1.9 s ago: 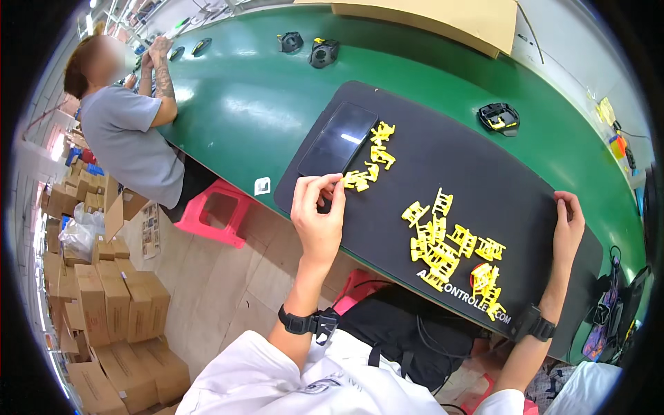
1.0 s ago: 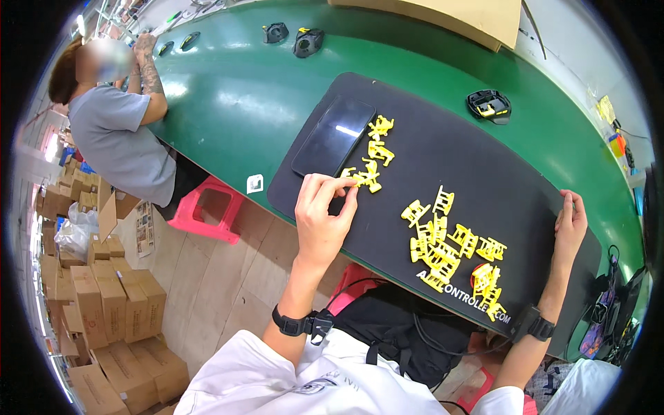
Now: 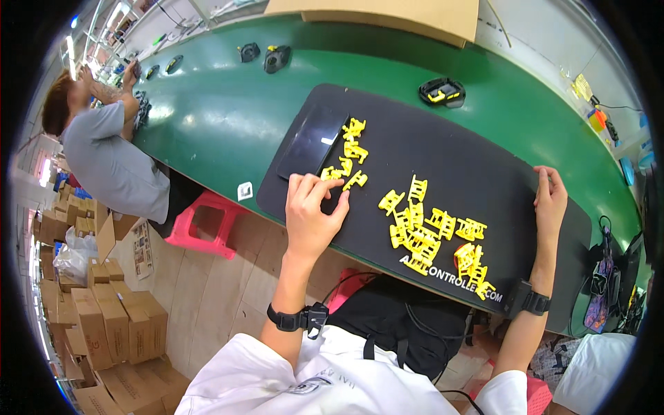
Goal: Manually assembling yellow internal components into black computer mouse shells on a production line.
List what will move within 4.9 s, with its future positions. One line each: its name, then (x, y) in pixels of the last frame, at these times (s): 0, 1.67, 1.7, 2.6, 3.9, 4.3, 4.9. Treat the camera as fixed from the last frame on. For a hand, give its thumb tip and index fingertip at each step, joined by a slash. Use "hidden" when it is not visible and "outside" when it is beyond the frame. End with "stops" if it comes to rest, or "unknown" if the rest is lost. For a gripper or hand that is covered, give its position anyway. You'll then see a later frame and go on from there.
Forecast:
yellow plastic mouse component: (357, 181) (353, 184) (352, 184) (342, 183) (327, 185) (322, 184) (322, 182)
left hand: (342, 194)/(341, 182) (338, 191)/(334, 188) (337, 192)/(334, 188) (334, 187)/(332, 179) (319, 196)/(331, 178) (327, 190)/(326, 178) (330, 186)/(324, 178)

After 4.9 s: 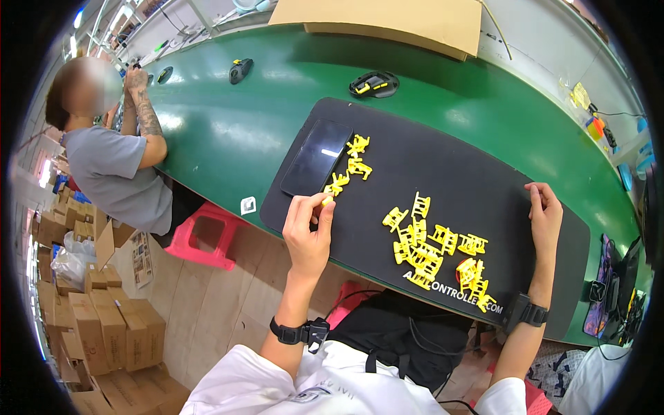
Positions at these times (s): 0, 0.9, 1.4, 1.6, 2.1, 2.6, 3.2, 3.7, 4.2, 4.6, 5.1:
yellow plastic mouse component: (327, 199) (312, 200) (313, 199) (312, 200) (315, 196) (309, 197) (308, 195) (300, 193) (308, 193) (313, 200) (313, 199)
left hand: (335, 203)/(328, 195) (318, 204)/(320, 189) (316, 205)/(320, 194) (315, 204)/(321, 196) (317, 201)/(321, 195) (317, 203)/(320, 195) (307, 198)/(310, 186) (301, 194)/(306, 181) (311, 193)/(314, 189) (317, 200)/(318, 197) (317, 200)/(314, 192)

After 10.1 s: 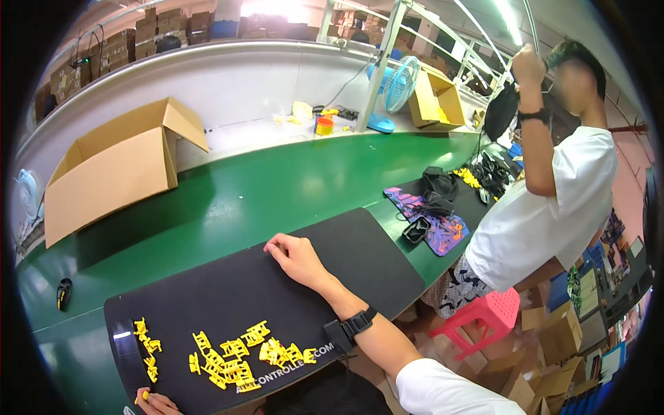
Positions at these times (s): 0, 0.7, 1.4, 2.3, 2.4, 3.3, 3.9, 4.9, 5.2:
yellow plastic mouse component: (145, 395) (165, 300) (216, 280) (217, 280) (217, 277) (219, 271) (220, 274) (229, 287) (219, 275)
left hand: (145, 392)/(148, 387) (166, 305)/(177, 302) (216, 289)/(213, 280) (217, 288)/(212, 275) (214, 285)/(210, 276) (218, 279)/(222, 281) (217, 279)/(218, 276) (223, 289)/(222, 282) (214, 282)/(213, 279)
right hand: (270, 244)/(270, 247) (264, 233)/(260, 235) (223, 287)/(228, 274) (224, 284)/(223, 272) (222, 281)/(219, 268) (227, 269)/(231, 270) (226, 285)/(232, 277) (225, 300)/(235, 285) (230, 277)/(231, 269)

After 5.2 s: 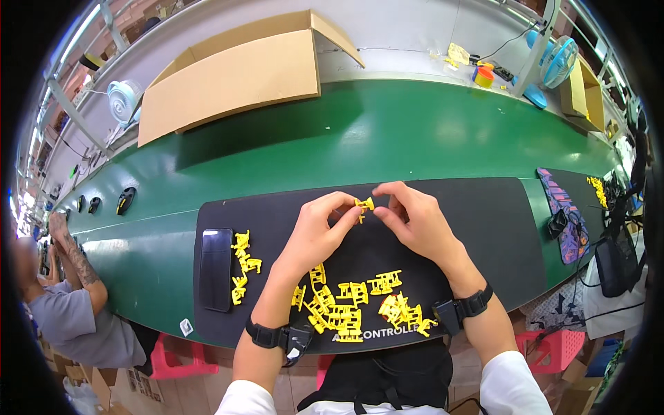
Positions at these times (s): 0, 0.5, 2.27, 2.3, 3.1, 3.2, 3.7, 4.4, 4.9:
yellow plastic mouse component: (365, 205) (373, 201) (357, 212) (359, 215) (364, 229) (364, 222) (362, 212) (371, 229) (371, 226)
left hand: (356, 212)/(355, 207) (366, 221)/(368, 187) (355, 218)/(356, 215) (354, 218)/(355, 217) (357, 228)/(356, 220) (356, 224)/(355, 218) (363, 221)/(355, 218) (373, 222)/(366, 227) (376, 228)/(366, 227)
right hand: (378, 211)/(383, 202) (382, 206)/(381, 191) (366, 224)/(363, 209) (365, 228)/(362, 213) (359, 241)/(373, 234) (362, 235)/(373, 228) (371, 220)/(373, 213) (371, 212)/(382, 220) (372, 212)/(382, 218)

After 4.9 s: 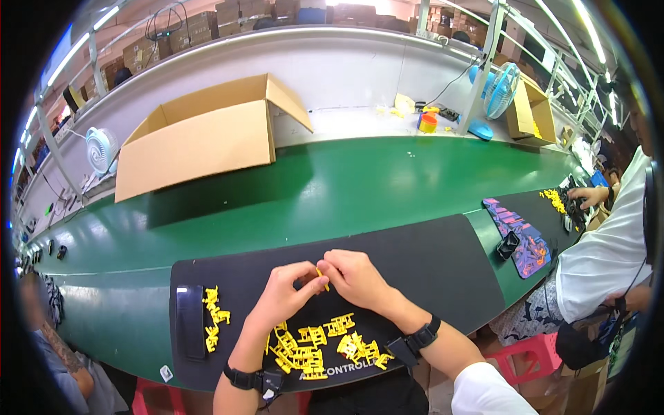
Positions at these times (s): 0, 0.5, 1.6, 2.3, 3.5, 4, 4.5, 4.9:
yellow plastic mouse component: (323, 278) (324, 280) (314, 280) (302, 271) (316, 264) (303, 264) (307, 267) (307, 271)
left hand: (326, 280)/(319, 279) (325, 280)/(325, 279) (314, 282)/(314, 286) (303, 271)/(306, 279) (315, 266)/(315, 270) (305, 267)/(306, 273) (303, 270)/(305, 276) (304, 273)/(307, 276)
right hand: (322, 266)/(332, 270) (325, 266)/(328, 275) (314, 284)/(320, 289) (312, 267)/(313, 272) (320, 271)/(325, 276) (312, 267)/(322, 268) (310, 274)/(320, 278) (302, 279)/(316, 282)

